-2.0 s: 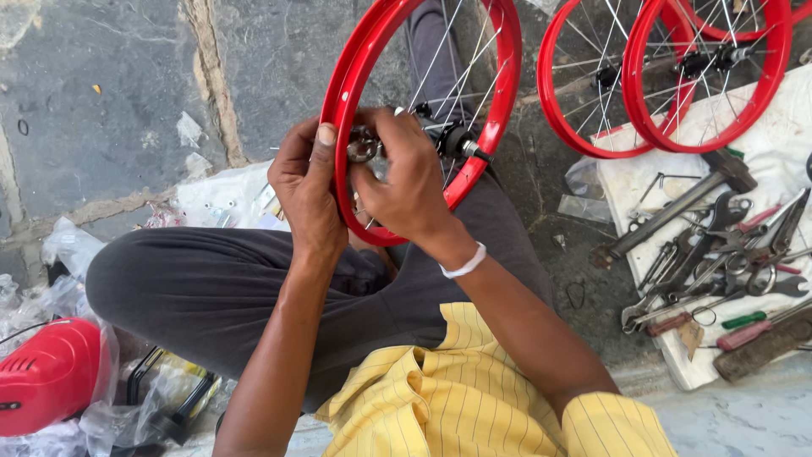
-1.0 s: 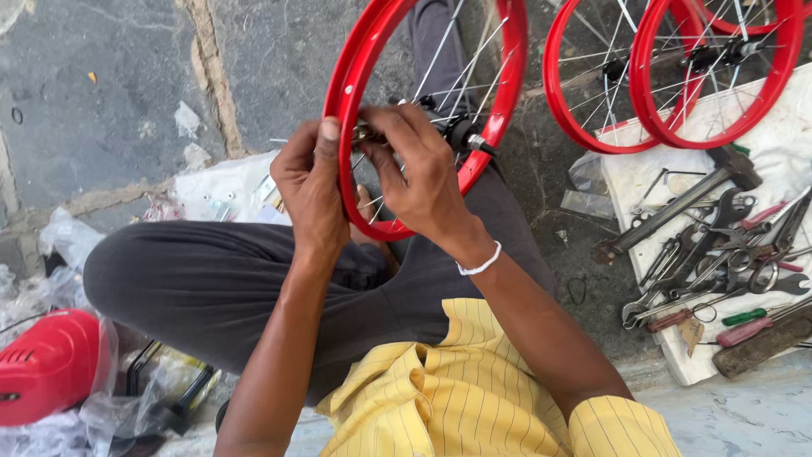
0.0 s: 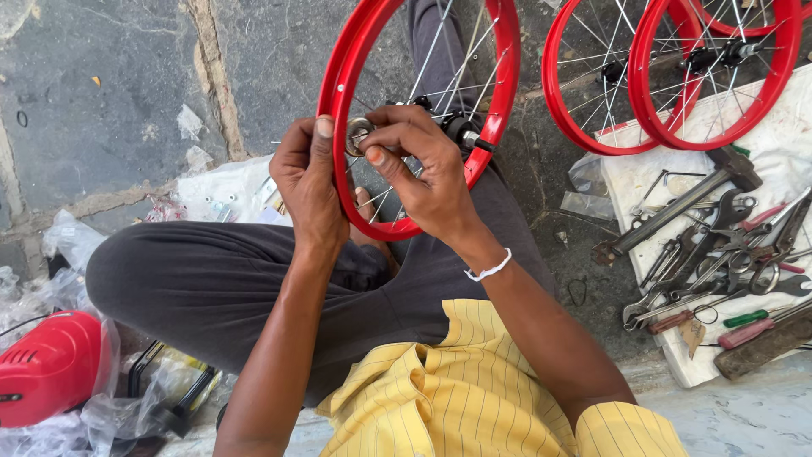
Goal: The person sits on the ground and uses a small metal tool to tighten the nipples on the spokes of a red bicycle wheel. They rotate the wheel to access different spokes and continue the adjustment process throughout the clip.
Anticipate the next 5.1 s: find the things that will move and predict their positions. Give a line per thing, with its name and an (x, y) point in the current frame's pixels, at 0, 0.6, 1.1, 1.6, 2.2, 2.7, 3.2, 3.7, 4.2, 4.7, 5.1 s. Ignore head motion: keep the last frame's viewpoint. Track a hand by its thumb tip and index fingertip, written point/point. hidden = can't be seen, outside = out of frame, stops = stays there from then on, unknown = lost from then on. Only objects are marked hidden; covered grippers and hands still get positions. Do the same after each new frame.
red spoked bicycle wheel: (421, 102) (434, 103) (407, 103) (403, 111) (425, 108) (430, 112) (436, 112) (435, 109) (443, 94) (438, 102) (438, 102)
round metal spoke wrench: (359, 135) (373, 138) (366, 101) (331, 139) (354, 135) (358, 140) (367, 133) (369, 131) (408, 118) (376, 159) (369, 168)
left hand: (320, 121)/(342, 131) (325, 142)/(330, 125) (311, 133)/(343, 134) (292, 149)/(308, 119) (317, 125)/(331, 128) (324, 126)/(337, 120) (330, 121)/(339, 129) (331, 114)/(340, 123) (353, 151)/(360, 125) (333, 150)/(346, 130) (330, 154)/(343, 134)
right hand: (369, 153)/(366, 135) (369, 138)/(369, 108) (354, 121)/(367, 105) (351, 156)/(338, 121) (363, 166)/(359, 123) (359, 154)/(358, 126) (357, 142)/(364, 109) (355, 131)/(376, 106) (391, 129)/(390, 107) (378, 193)/(374, 146) (378, 180)/(387, 169)

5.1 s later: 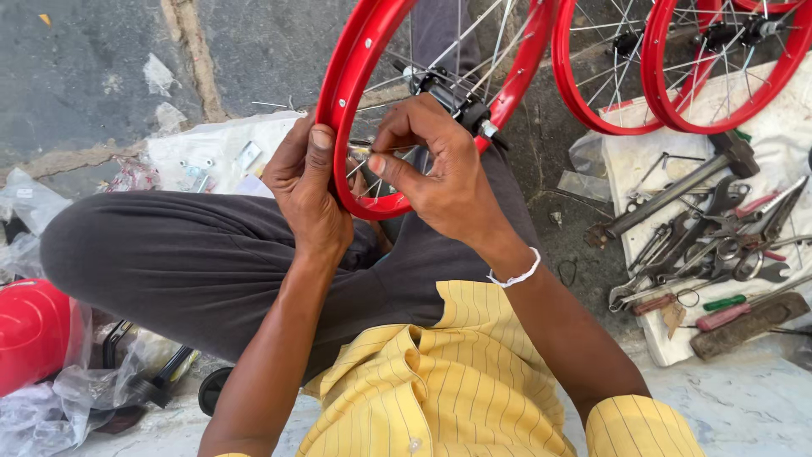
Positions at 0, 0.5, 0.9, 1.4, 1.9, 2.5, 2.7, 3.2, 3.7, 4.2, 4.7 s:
round metal spoke wrench: (360, 151) (381, 156) (370, 153) (369, 153) (378, 156) (384, 132) (375, 135) (383, 142) (382, 136) (384, 142) (385, 134)
left hand: (316, 135)/(330, 109) (331, 135)/(342, 129) (332, 137)/(344, 132) (327, 133)/(346, 151) (333, 133)/(350, 146) (346, 130)/(359, 130) (342, 129)/(367, 124) (347, 124)/(380, 122) (335, 124)/(365, 130) (339, 106)/(364, 118) (336, 111)/(359, 120)
right hand: (370, 166)/(381, 152) (379, 149)/(376, 122) (376, 179)/(368, 119) (359, 170)/(374, 126) (370, 172)/(369, 128) (379, 143)/(397, 117) (381, 174)/(382, 153) (389, 156)/(398, 138) (386, 186)/(385, 128) (386, 152)/(393, 130) (388, 143)/(394, 123)

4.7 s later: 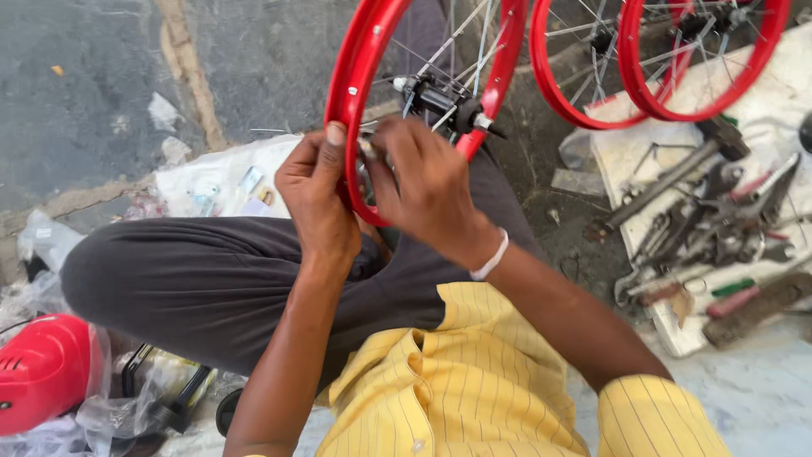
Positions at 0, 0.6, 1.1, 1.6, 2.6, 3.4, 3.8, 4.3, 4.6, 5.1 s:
red spoked bicycle wheel: (429, 84) (446, 90) (443, 89) (437, 90) (450, 72) (424, 93) (417, 91) (431, 95) (415, 95) (426, 94)
round metal spoke wrench: (369, 146) (382, 148) (377, 138) (383, 132) (421, 113) (355, 147) (353, 152) (378, 141) (353, 152) (364, 137)
left hand: (324, 129)/(346, 136) (341, 127)/(354, 135) (348, 133)/(372, 128) (343, 118)/(359, 128) (367, 156)/(371, 136) (312, 134)/(319, 133) (309, 133)/(319, 144) (333, 138)/(338, 125) (319, 134)/(333, 134) (328, 137)/(320, 113)
right hand: (374, 154)/(377, 135) (375, 161)/(388, 143) (374, 164)/(388, 138) (385, 152)/(393, 134) (413, 126)/(417, 112) (362, 154)/(351, 123) (364, 128)/(351, 114) (363, 145)/(369, 108) (353, 160)/(350, 121) (355, 152)/(357, 100)

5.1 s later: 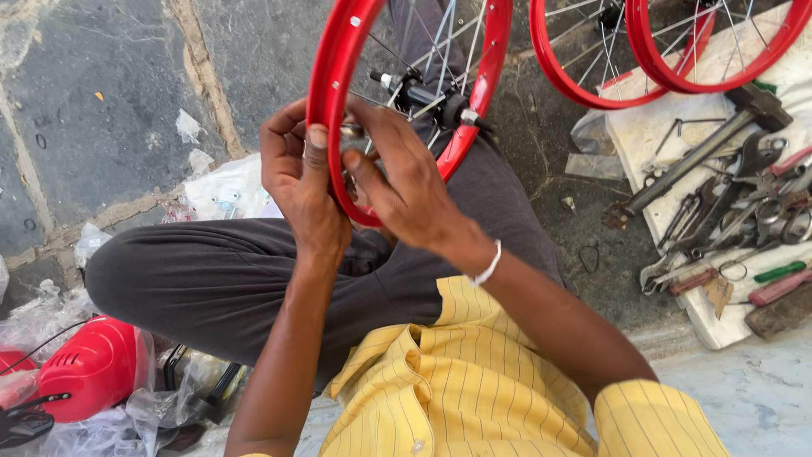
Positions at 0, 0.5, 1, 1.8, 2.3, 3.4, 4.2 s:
red spoked bicycle wheel: (411, 84) (406, 93) (400, 87) (399, 85) (401, 91) (415, 74) (409, 105)
round metal spoke wrench: (351, 132) (350, 140) (328, 127) (333, 132) (339, 137) (378, 109) (359, 133)
left hand: (314, 134)/(308, 112) (305, 130)/(325, 131) (287, 126)/(315, 126) (290, 126)/(315, 133) (301, 125)/(327, 126) (333, 112)/(335, 77) (306, 112)/(340, 120)
right hand: (343, 147)/(342, 95) (348, 157)/(348, 102) (346, 174)/(338, 112) (332, 157)/(329, 98) (342, 182)/(331, 126) (382, 138)/(380, 105) (359, 164)/(352, 116)

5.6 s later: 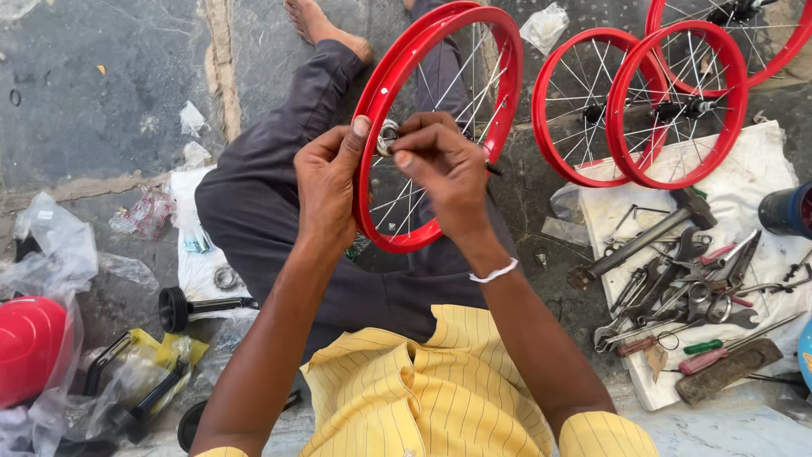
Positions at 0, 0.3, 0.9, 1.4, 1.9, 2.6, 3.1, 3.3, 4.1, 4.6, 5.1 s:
red spoked bicycle wheel: (438, 127) (440, 140) (442, 127) (432, 126) (440, 129) (442, 131) (443, 128) (445, 131) (446, 122) (454, 135) (436, 110)
round metal spoke wrench: (387, 137) (398, 142) (403, 141) (368, 137) (377, 132) (386, 150) (385, 139) (389, 141) (390, 133) (399, 142) (410, 144)
left hand: (356, 128)/(374, 147) (374, 131)/(394, 138) (352, 128)/(355, 94) (328, 128)/(345, 151) (332, 123)/(338, 147) (354, 120)/(367, 121) (346, 129)/(348, 123) (353, 127)/(360, 130) (357, 117)/(365, 118) (370, 139)/(368, 128) (354, 158)/(356, 127)
right hand: (393, 162)/(395, 148) (386, 169)/(399, 151) (397, 155)/(419, 114) (372, 152)/(368, 136) (386, 135)/(368, 110) (373, 164)/(386, 115) (381, 161)/(388, 136) (373, 148)/(395, 121) (380, 149)/(400, 128) (391, 151)/(407, 127) (414, 170)/(431, 147)

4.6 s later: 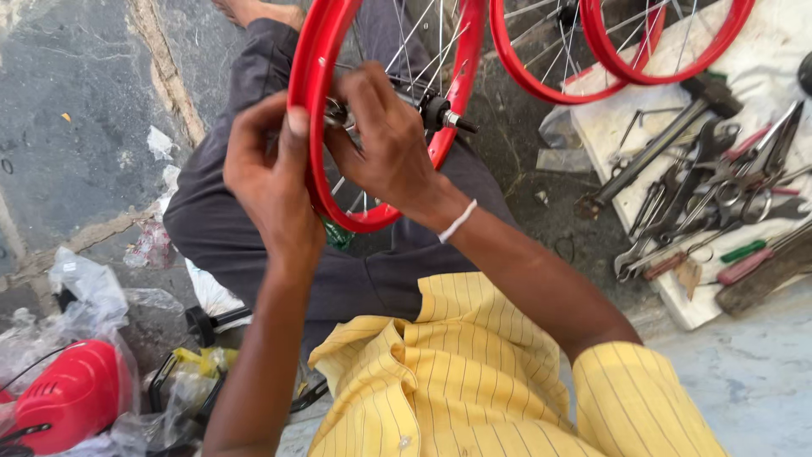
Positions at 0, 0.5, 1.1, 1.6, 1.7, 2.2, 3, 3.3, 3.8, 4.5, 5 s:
red spoked bicycle wheel: (391, 89) (366, 66) (383, 71) (385, 63) (385, 60) (395, 60) (385, 54) (401, 48) (397, 67) (382, 84) (400, 77)
round metal spoke wrench: (335, 114) (345, 113) (346, 153) (347, 148) (355, 149) (353, 144) (355, 131) (372, 122) (368, 80) (317, 137) (329, 124)
left hand: (296, 121)/(295, 108) (292, 145)/(291, 109) (311, 146)/(323, 122) (307, 137)/(318, 123) (308, 135)/(320, 125) (316, 127)/(334, 139) (312, 123)/(333, 122) (321, 144)/(330, 121) (307, 116)/(312, 81) (276, 150)/(288, 128) (288, 126)/(314, 135)
right hand: (332, 126)/(336, 95) (357, 141)/(369, 110) (341, 154)/(339, 108) (352, 161)/(341, 119) (354, 152)/(346, 119) (352, 154)/(346, 111) (358, 146)/(362, 118) (368, 135)/(375, 117) (371, 102)/(380, 106) (323, 148)/(308, 106) (341, 166)/(326, 110)

